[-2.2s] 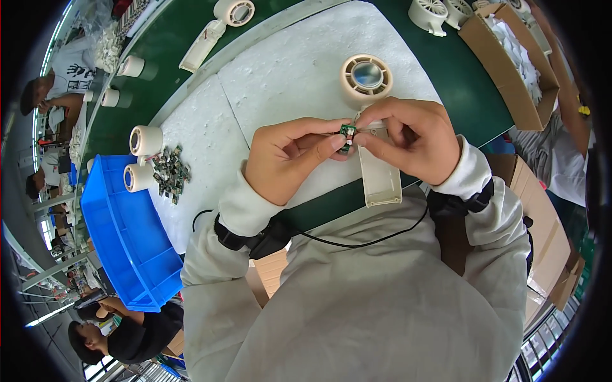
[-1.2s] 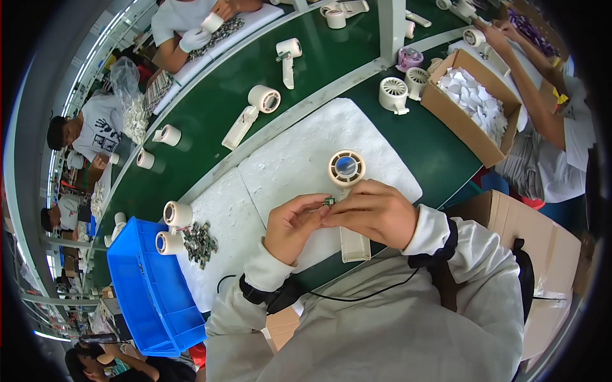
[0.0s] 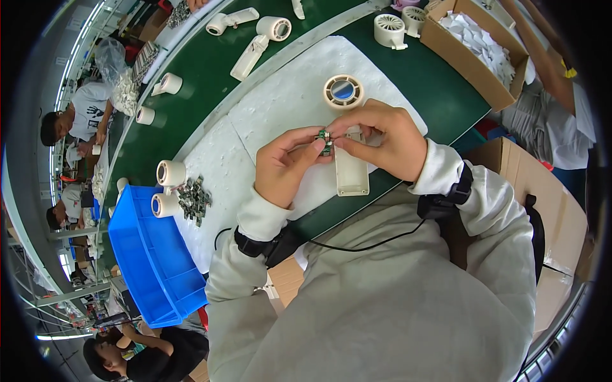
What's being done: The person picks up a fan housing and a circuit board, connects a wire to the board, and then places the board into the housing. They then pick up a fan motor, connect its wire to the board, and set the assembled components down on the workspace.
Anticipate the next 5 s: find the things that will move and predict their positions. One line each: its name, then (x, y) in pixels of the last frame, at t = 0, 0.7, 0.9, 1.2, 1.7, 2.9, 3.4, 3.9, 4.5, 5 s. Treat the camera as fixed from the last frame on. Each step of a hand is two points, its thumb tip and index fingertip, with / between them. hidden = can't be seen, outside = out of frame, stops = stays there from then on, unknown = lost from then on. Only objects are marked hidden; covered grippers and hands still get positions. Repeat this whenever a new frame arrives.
cream fan housing: (347, 126) (353, 128) (350, 124) (348, 129) (345, 121) (303, 110) (230, 39) stops
cream fan housing: (263, 40) (263, 40) (263, 40) (263, 40) (263, 40) (263, 40) (263, 40) outside (321, 24) (326, 29)
cream fan housing: hidden hidden hidden hidden hidden hidden hidden hidden outside (389, 33)
small green circuit board: (325, 142) (333, 140) (328, 138) (327, 143) (330, 120) (290, 109) (238, 23) stops
left hand: (320, 144)/(323, 128) (323, 150)/(328, 133) (320, 149)/(325, 132) (318, 152)/(324, 137) (319, 132)/(323, 115) (287, 124)/(269, 93) (256, 127)/(239, 107) (318, 13)/(305, 4) (323, 53)/(327, 73) (247, 133)/(243, 122)
right hand: (347, 145)/(336, 132) (352, 142)/(340, 121) (348, 139)/(340, 123) (345, 143)/(342, 129) (345, 123)/(358, 119) (304, 105)/(315, 95) outside outside outside (440, 46)/(421, 41)

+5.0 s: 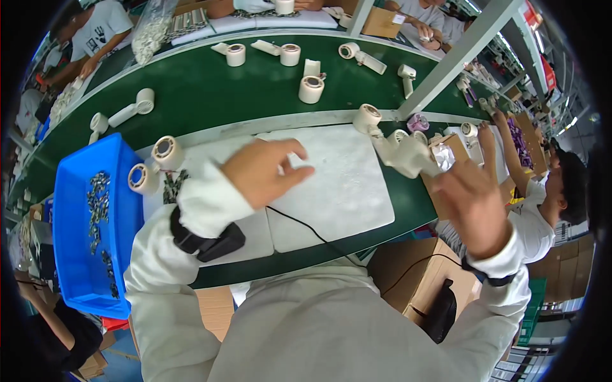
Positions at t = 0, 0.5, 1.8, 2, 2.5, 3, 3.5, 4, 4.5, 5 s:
cream fan housing: (284, 53) (284, 53) (309, 51) (311, 52) (296, 132) (277, 185) (273, 177) (259, 200) (271, 194) (268, 185)
cream fan housing: (411, 156) (320, 166) (366, 161) stops
small green circuit board: hidden hidden hidden hidden (223, 179) (229, 165) (247, 183) (263, 180) (258, 183) (252, 184)
left hand: (309, 175)/(299, 163) (192, 205)/(180, 193) (229, 188)/(227, 177) (231, 187)/(230, 175) (218, 185)/(220, 174) (223, 170)/(222, 163) (238, 191)/(242, 188) (262, 190)/(262, 174) (265, 191)/(262, 178) (249, 186)/(251, 172)
right hand: (448, 192)/(445, 191) (336, 226)/(326, 208) (313, 64)/(323, 48) (320, 59)/(330, 49) (321, 159)/(325, 136) (314, 174)/(292, 166) (294, 183)/(285, 170) (273, 200)/(268, 191) (272, 193)/(269, 186) (261, 188)/(258, 180)

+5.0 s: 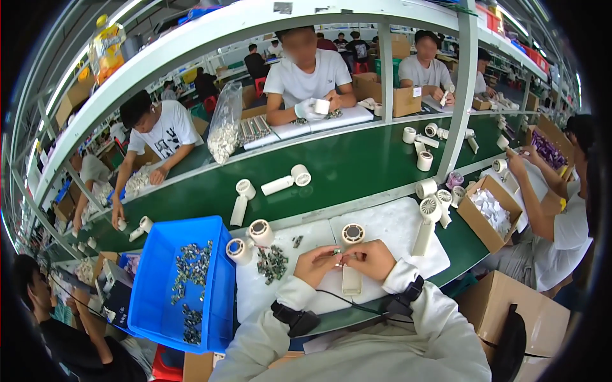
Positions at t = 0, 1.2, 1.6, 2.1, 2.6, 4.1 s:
cream fan housing: (353, 254) (344, 237) (344, 236) (351, 236) (349, 242) (354, 238)
small green circuit board: (338, 258) (328, 248) (326, 254) (329, 254) (333, 260) (334, 251)
left hand: (337, 259)/(337, 249) (324, 255)/(327, 241) (321, 262)/(324, 248) (325, 262)/(327, 247) (326, 268)/(331, 255) (327, 261)/(329, 247)

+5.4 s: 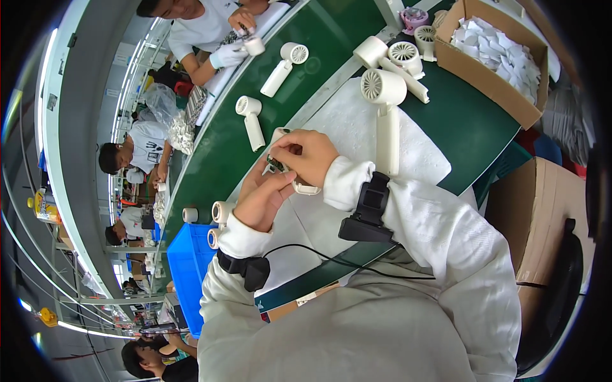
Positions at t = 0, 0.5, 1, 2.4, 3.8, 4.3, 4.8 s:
cream fan housing: (292, 158) (235, 133) (215, 136) (215, 136) hidden hidden hidden
cream fan housing: (251, 119) (251, 119) (264, 99) (295, 179) (299, 184) stops
left hand: (286, 172)/(280, 149) (219, 142)/(228, 135) (277, 117)/(253, 109) (281, 200)/(276, 199) (280, 195)/(287, 208) (244, 208)/(239, 205) (257, 205)/(254, 193)
right hand: (272, 153)/(274, 151) (277, 139)/(284, 129) (279, 151)/(287, 142) (290, 186)/(288, 182) (291, 195)/(294, 189) (294, 198)/(297, 191) (291, 194)/(294, 186)

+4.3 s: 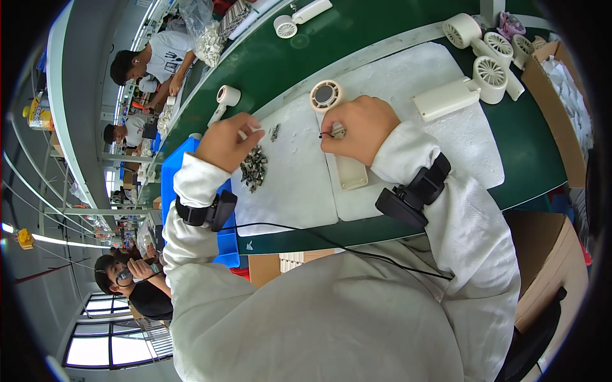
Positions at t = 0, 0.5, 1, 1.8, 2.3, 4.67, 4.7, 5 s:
cream fan housing: (338, 127) (336, 124) (339, 106) (351, 117) (358, 121) (356, 129) stops
small green circuit board: (274, 133) (276, 128) (314, 100) (325, 126) (325, 129) (330, 141) stops
left hand: (264, 135)/(258, 130) (277, 136)/(277, 123) (303, 109)/(310, 95) (319, 132)/(324, 112) (317, 138)/(324, 116) (320, 147)/(333, 132) stops
right hand: (327, 141)/(331, 134) (325, 136)/(330, 128) (322, 111)/(328, 104) (335, 124)/(337, 116) (341, 133)/(340, 124) (341, 141)/(338, 132) stops

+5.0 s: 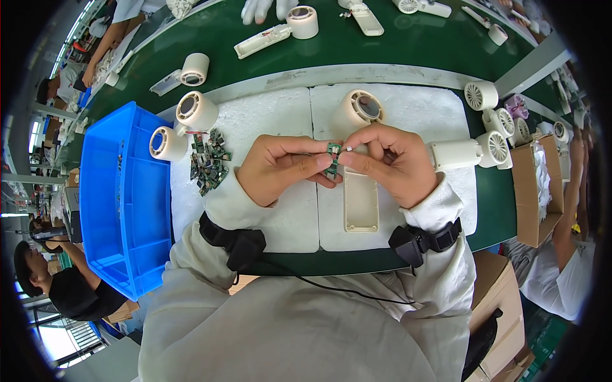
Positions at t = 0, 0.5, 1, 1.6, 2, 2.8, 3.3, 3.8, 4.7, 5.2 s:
cream fan housing: (361, 151) (367, 146) (381, 147) (373, 137) (385, 139) (411, 160) (415, 163) (417, 162) (528, 69) (528, 69)
cream fan housing: (186, 74) (186, 74) (186, 74) (186, 74) (186, 74) (186, 74) (186, 74) (186, 74) (282, 37) (320, 62)
small green circuit board: (333, 159) (332, 156) (328, 150) (328, 135) (332, 138) (334, 145) (334, 145) (343, 136) hidden hidden
left hand: (320, 162)/(336, 148) (324, 162)/(337, 145) (317, 151)/(326, 133) (318, 144)/(326, 123) (321, 149)/(331, 128) (317, 156)/(329, 136) (321, 162)/(333, 138) (323, 154)/(341, 132) (291, 29)/(296, 8) (314, 65)/(310, 66)
right hand: (346, 163)/(346, 150) (345, 161)/(348, 151) (344, 160)/(345, 148) (348, 145)/(346, 136) (351, 150)/(354, 141) (352, 157)/(357, 149) (349, 157)/(358, 150) (348, 149)/(356, 145) (369, 109)/(374, 121) (364, 114)/(364, 108)

